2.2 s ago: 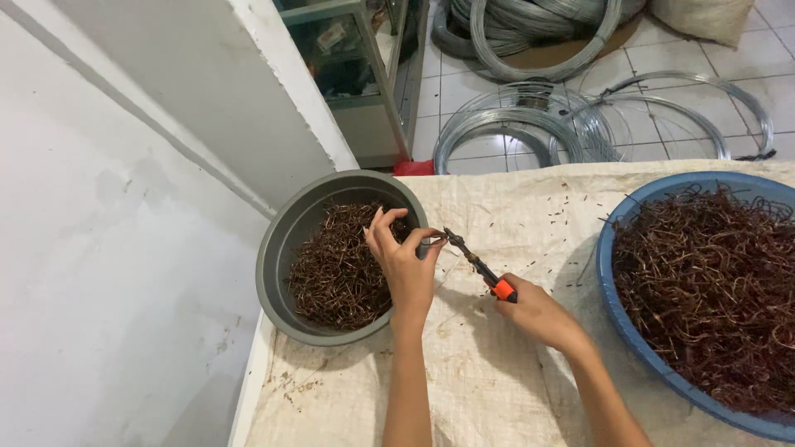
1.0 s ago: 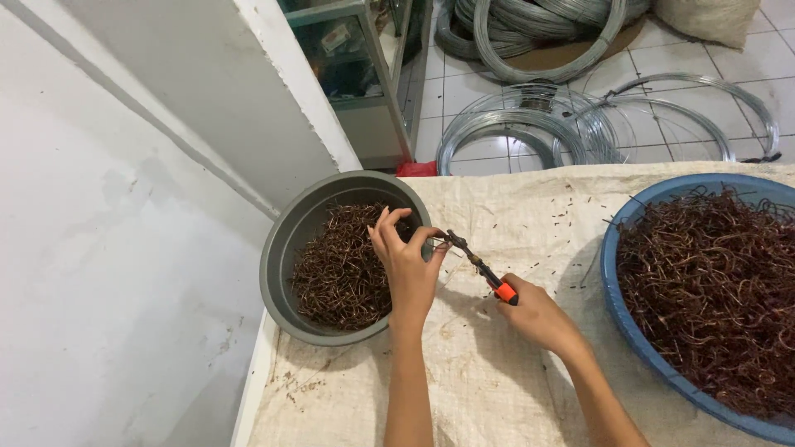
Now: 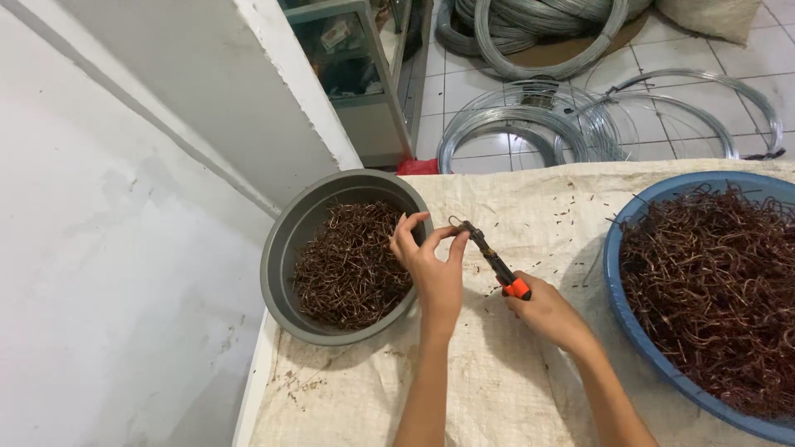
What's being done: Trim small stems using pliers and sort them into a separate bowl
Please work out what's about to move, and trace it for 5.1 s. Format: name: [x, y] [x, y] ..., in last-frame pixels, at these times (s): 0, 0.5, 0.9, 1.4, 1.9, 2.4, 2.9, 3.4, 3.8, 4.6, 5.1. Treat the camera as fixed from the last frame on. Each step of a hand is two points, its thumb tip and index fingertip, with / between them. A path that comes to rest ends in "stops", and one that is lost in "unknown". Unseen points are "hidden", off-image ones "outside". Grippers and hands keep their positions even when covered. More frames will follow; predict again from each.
black and orange cutting pliers: [506, 276] [505, 275] [506, 276] [507, 277] [502, 278] [512, 271] [524, 295] [508, 279] [518, 289] stops
small curved brown stem: [456, 223] [455, 223] [462, 224] [462, 228] [461, 229] [476, 220] [505, 238] [485, 237] [585, 237] hidden hidden
left hand: [469, 231]/[458, 237] [465, 230]/[458, 240] [470, 233]/[464, 241] [473, 237]/[454, 227] [459, 230]/[454, 233] [478, 219]/[471, 223] [505, 234]/[493, 229] [489, 236]/[478, 232] [585, 239]/[570, 233] [387, 262]/[380, 254] [382, 291]/[375, 281]
right hand: [508, 301]/[509, 301] [508, 300]/[508, 298] [505, 301]/[506, 293] [506, 301]/[508, 296] [507, 308]/[507, 302] [509, 299]/[516, 303] [512, 323]/[532, 338] [499, 293]/[501, 295] [521, 307]/[531, 287] [479, 299]/[475, 283] [396, 274]/[395, 266]

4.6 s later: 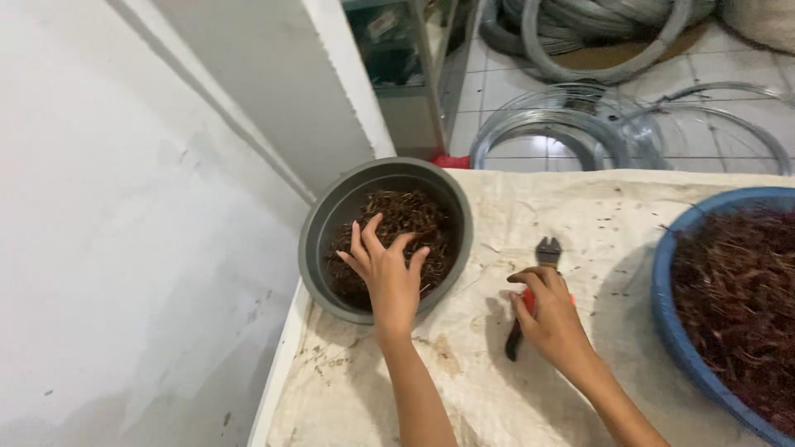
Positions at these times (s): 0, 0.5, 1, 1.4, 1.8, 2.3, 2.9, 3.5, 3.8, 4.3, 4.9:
thin brown stem: hidden hidden hidden hidden hidden [424, 238] [434, 234] [541, 236] [714, 259] hidden hidden
thin brown stem: hidden hidden hidden hidden hidden hidden [385, 233] [511, 232] [641, 249] hidden hidden
left hand: [426, 249]/[418, 242] [415, 279]/[408, 269] [413, 270]/[410, 264] [409, 258]/[403, 256] [398, 244]/[391, 244] [374, 236]/[379, 235] [384, 233]/[386, 236] [506, 238]/[501, 239] [625, 255]/[625, 251] [547, 241]/[542, 227] [396, 257]/[382, 248]
right hand: [513, 296]/[509, 280] [430, 264]/[429, 256] [432, 263]/[437, 259] [426, 248]/[429, 242] [424, 244]/[428, 243] [428, 241]/[428, 239] [442, 230]/[434, 229] [559, 242]/[560, 239] [730, 265]/[731, 255] [607, 249]/[619, 226] [420, 260]/[422, 245]

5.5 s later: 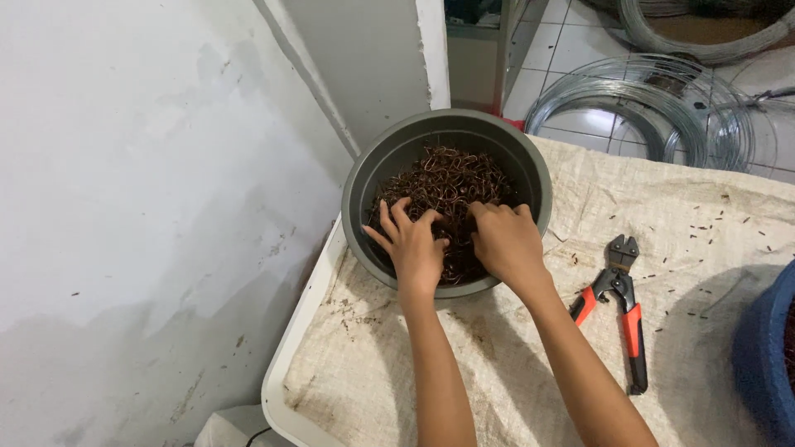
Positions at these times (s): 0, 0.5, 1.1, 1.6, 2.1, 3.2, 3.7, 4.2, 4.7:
left hand: [449, 238]/[439, 220] [452, 232]/[444, 224] [445, 222]/[435, 218] [440, 218]/[427, 215] [438, 215]/[427, 215] [451, 225]/[442, 219] [449, 227]/[443, 219] [462, 212]/[450, 207] [446, 207]/[447, 204]
right hand: [478, 235]/[473, 214] [471, 231]/[473, 209] [467, 250]/[456, 229] [472, 215]/[471, 210] [470, 250]/[459, 240] [472, 217]/[478, 217] [494, 200]/[491, 200] [492, 202]/[489, 192] [486, 207]/[480, 196]

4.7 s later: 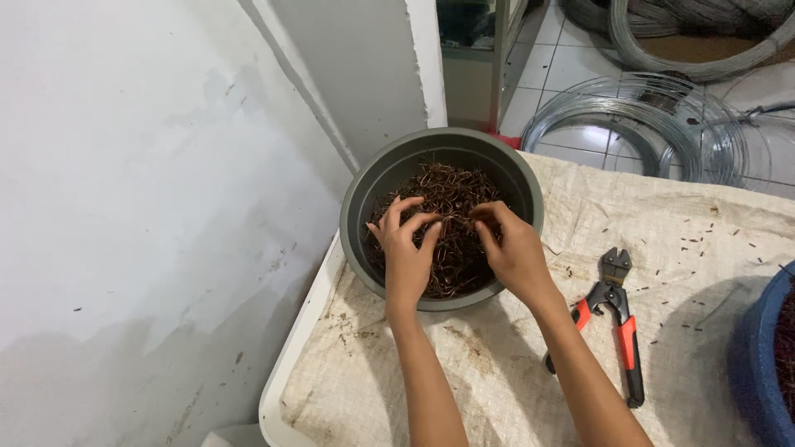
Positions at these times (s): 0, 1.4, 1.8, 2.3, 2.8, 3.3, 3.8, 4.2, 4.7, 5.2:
left hand: [439, 222]/[441, 218] [453, 253]/[448, 245] [443, 243]/[438, 238] [430, 243]/[427, 240] [429, 239]/[424, 235] [430, 246]/[424, 243] [427, 243]/[421, 242] [438, 242]/[432, 242] [435, 241]/[437, 243] [433, 236]/[434, 239]
right hand: [478, 221]/[473, 211] [476, 225]/[471, 213] [471, 238]/[462, 225] [466, 237]/[457, 219] [468, 238]/[462, 229] [458, 273]/[460, 266] [456, 247]/[456, 243] [461, 230]/[454, 225] [465, 235]/[456, 228] [461, 245]/[456, 236]

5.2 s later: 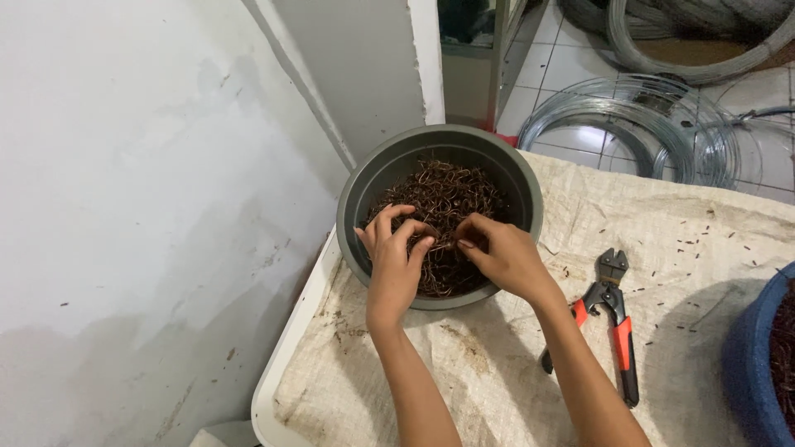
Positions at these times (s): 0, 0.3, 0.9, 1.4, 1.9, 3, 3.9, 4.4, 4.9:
short brown stem: [445, 243] [450, 238] [466, 235] [644, 268] hidden hidden hidden hidden hidden
small dark brown stem: hidden hidden [480, 233] [691, 293] hidden hidden hidden hidden hidden
left hand: [432, 233]/[433, 237] [432, 227]/[434, 228] [454, 232]/[447, 228] [647, 274]/[631, 267] outside [456, 267]/[446, 247] [448, 240]/[443, 241] [448, 234]/[442, 236] [436, 237]/[430, 237]
right hand: [460, 244]/[455, 235] [467, 237]/[459, 229] [486, 233]/[481, 227] [688, 299]/[692, 289] outside [474, 264]/[477, 252] [493, 256]/[480, 240] [471, 233]/[478, 220] [466, 251]/[485, 214]

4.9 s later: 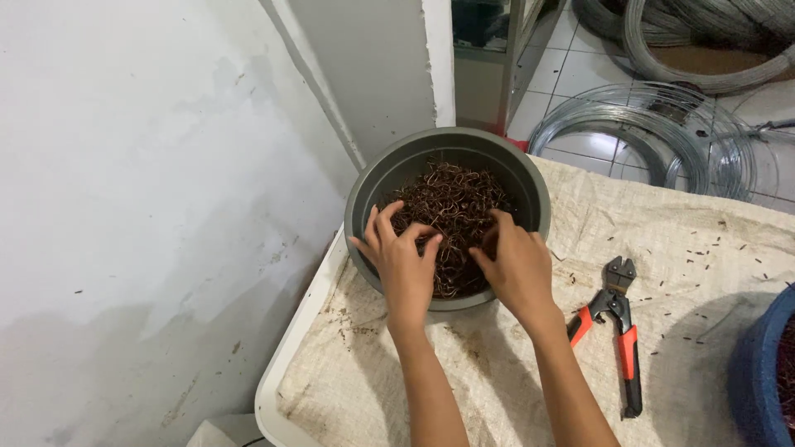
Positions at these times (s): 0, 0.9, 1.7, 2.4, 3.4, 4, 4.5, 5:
left hand: [442, 236]/[436, 236] [438, 237]/[434, 236] [429, 232]/[424, 232] [431, 230]/[425, 229] [427, 231]/[422, 230] [443, 235]/[436, 229] [459, 236]/[451, 232] [468, 228]/[463, 226]
right hand: [471, 251]/[491, 215] [471, 272]/[467, 266] [461, 264]/[465, 258] [518, 218]/[514, 220] [464, 264]/[470, 248] [485, 225]/[484, 217] [481, 227]/[481, 220] [487, 240]/[478, 227]

